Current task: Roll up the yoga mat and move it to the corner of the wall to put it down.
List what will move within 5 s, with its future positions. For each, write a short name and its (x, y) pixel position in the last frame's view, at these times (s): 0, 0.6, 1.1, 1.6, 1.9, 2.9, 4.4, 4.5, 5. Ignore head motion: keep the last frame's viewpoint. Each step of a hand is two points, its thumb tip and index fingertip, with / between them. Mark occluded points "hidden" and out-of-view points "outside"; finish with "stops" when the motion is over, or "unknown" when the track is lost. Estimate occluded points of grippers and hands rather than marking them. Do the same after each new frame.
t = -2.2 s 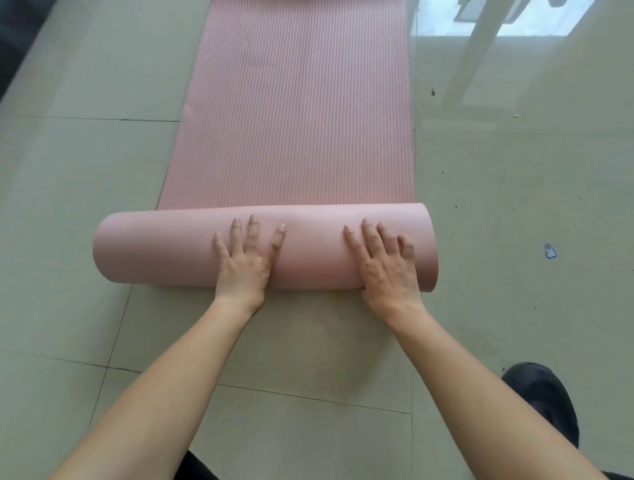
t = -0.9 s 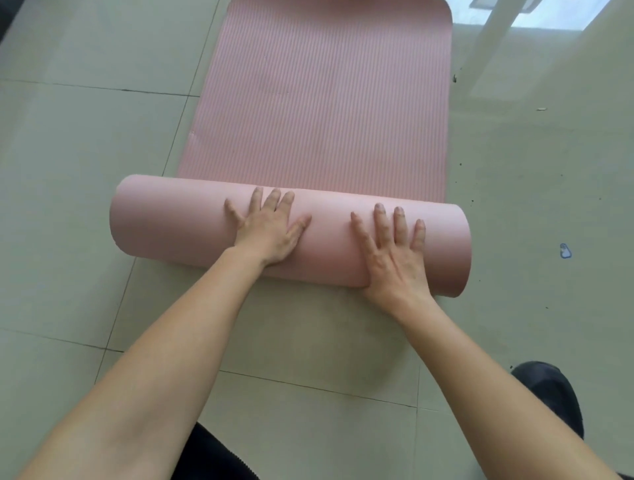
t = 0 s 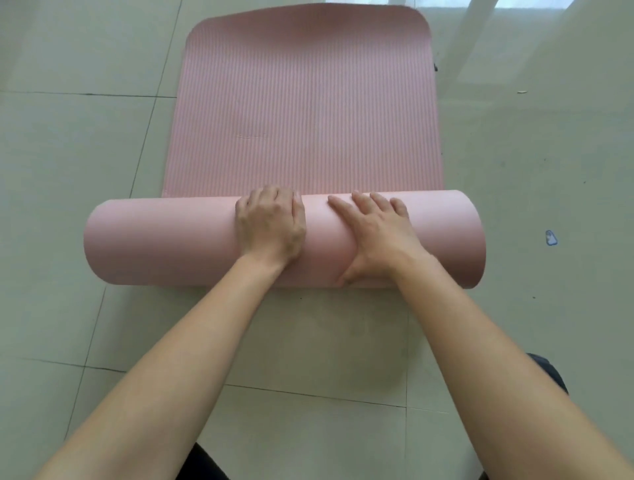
pink yoga mat: (307, 218) (309, 257) (303, 239) (312, 214) (314, 241) (302, 240) outside hidden hidden
left hand: (292, 198)/(284, 207) (302, 220)/(277, 227) (290, 178)/(277, 194) (292, 190)/(273, 188) (294, 192)/(266, 205) (284, 209)/(270, 208) (314, 101)/outside (302, 4)/outside unknown
right hand: (335, 285)/(334, 194) (338, 285)/(345, 221) (323, 314)/(330, 224) (333, 279)/(359, 188) (373, 295)/(353, 202) (369, 221)/(411, 181) unknown

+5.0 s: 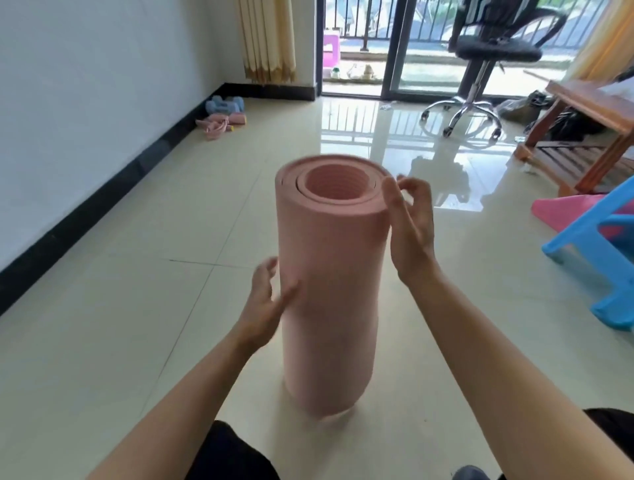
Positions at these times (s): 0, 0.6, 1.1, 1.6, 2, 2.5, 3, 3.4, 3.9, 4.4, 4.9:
pink yoga mat: (330, 292) (332, 304) (337, 290) (330, 297) (335, 318) (362, 177) (338, 48) outside outside outside outside
left hand: (303, 271)/(279, 255) (292, 202)/(323, 164) (303, 207)/(332, 175) (317, 178)/(323, 162) (332, 177)/(325, 165) outside outside outside outside outside outside
right hand: (386, 179)/(389, 186) (390, 232)/(390, 252) (389, 144)/(379, 186) (386, 184)/(374, 169) (399, 171)/(393, 172) outside outside outside outside outside outside

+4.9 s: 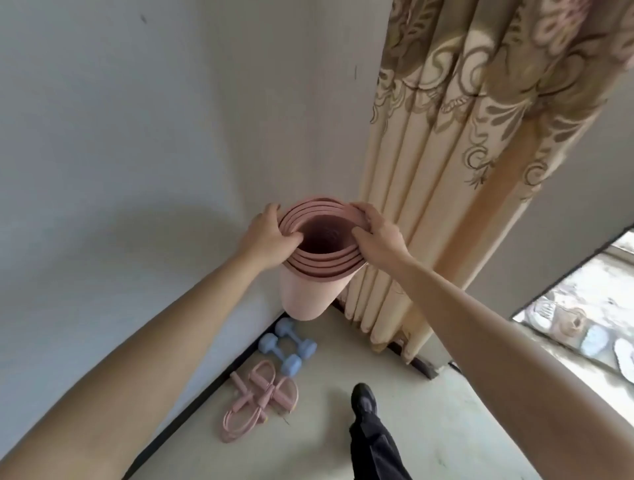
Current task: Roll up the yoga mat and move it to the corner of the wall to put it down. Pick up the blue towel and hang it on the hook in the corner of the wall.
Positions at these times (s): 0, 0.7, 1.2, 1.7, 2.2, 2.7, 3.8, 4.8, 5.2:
pink yoga mat: (317, 267) (310, 271) (310, 279) (313, 289) stops
left hand: (300, 233)/(278, 203) (297, 240)/(294, 238) (301, 261)/(290, 251) (291, 253)/(280, 246) (232, 157)/(209, 132) (88, 455)/outside unknown
right hand: (359, 228)/(350, 202) (327, 235)/(323, 227) (322, 262)/(324, 247) (327, 245)/(329, 232) (282, 135)/(286, 104) (183, 241)/(153, 177) unknown

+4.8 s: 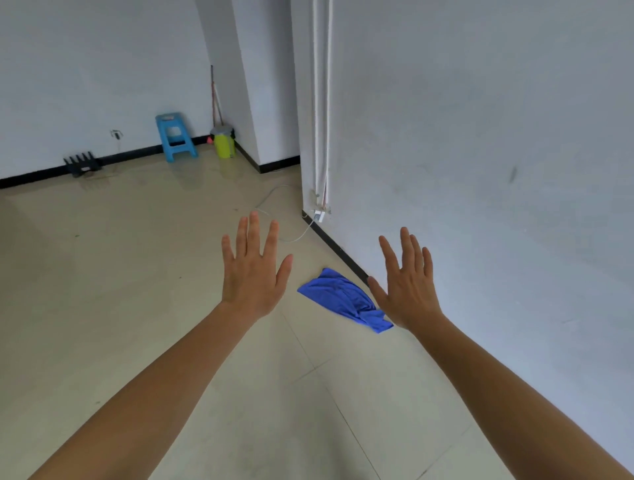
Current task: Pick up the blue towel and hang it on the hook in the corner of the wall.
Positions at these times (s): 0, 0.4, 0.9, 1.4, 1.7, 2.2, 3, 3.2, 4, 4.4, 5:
blue towel: (344, 299) (344, 299) (344, 299) (344, 299) (344, 299) (340, 301) (346, 211) (356, 192) (463, 287) outside hidden
left hand: (286, 254)/(270, 225) (314, 217)/(303, 203) (310, 187)/(305, 181) (325, 251)/(324, 250) (328, 296)/(331, 291) (318, 315)/(321, 314) (334, 187)/(341, 185) (339, 170)/(346, 169) (480, 219)/(485, 226) outside unknown
right hand: (373, 276)/(387, 239) (368, 231)/(380, 210) (351, 202)/(361, 190) (346, 278)/(353, 271) (348, 308)/(351, 303) (344, 332)/(344, 328) (369, 200)/(370, 202) (380, 180)/(382, 183) (526, 293)/(533, 306) outside unknown

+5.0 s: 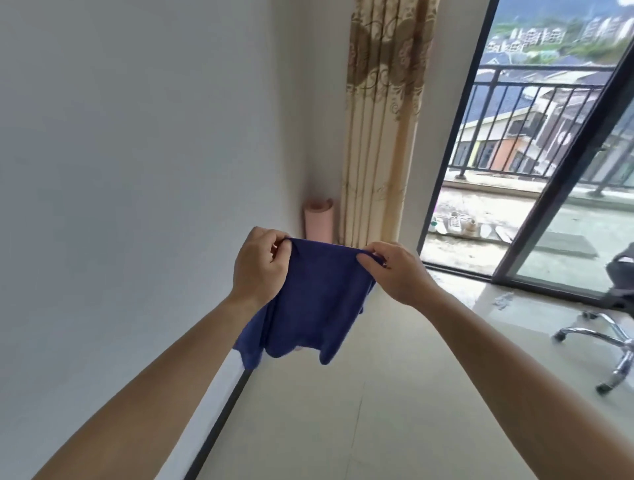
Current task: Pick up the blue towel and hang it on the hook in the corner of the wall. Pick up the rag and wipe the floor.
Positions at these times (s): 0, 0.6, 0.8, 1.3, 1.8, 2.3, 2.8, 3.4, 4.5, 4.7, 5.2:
blue towel: (312, 297) (374, 177) (358, 161) (317, 105) (305, 65) (295, 55) (297, 61) (302, 58) hidden hidden hidden
left hand: (284, 241)/(290, 241) (333, 140)/(334, 142) (329, 127)/(330, 129) (307, 78)/(306, 79) outside outside outside/(284, 3) (291, 102)/(280, 96) (418, 409)/(452, 478) outside unknown
right hand: (362, 256)/(360, 264) (374, 142)/(374, 147) (362, 127)/(361, 132) (328, 75)/(329, 77) (310, 7)/(308, 9) outside/(295, 1) (297, 18)/(295, 27) (297, 93)/(295, 90) (309, 368)/(271, 376) outside unknown

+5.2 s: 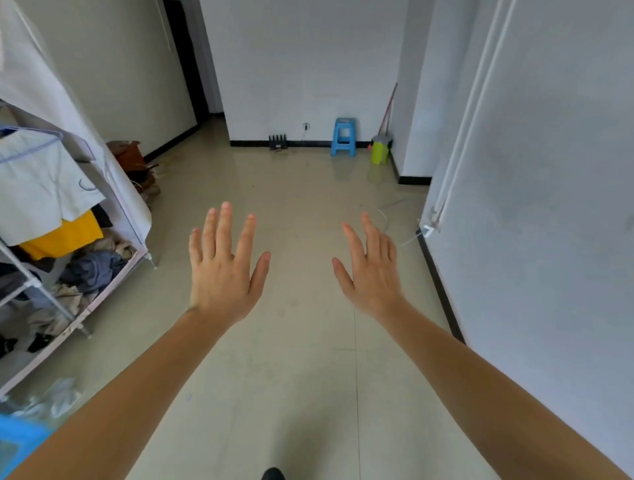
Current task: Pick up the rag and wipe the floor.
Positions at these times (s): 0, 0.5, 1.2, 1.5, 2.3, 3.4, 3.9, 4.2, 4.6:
left hand: (264, 252)/(246, 218) (240, 141)/(232, 124) (252, 99)/(247, 89) (259, 89)/(256, 79) (293, 75)/(291, 69) (327, 76)/(327, 73) (334, 85)/(334, 85) (337, 96)/(337, 97) (338, 120)/(339, 121)
right hand: (338, 259)/(349, 226) (286, 155)/(294, 137) (279, 109)/(285, 98) (278, 100)/(284, 90) (309, 84)/(314, 77) (339, 78)/(343, 74) (344, 89)/(347, 85) (346, 100)/(349, 99) (346, 120)/(346, 121)

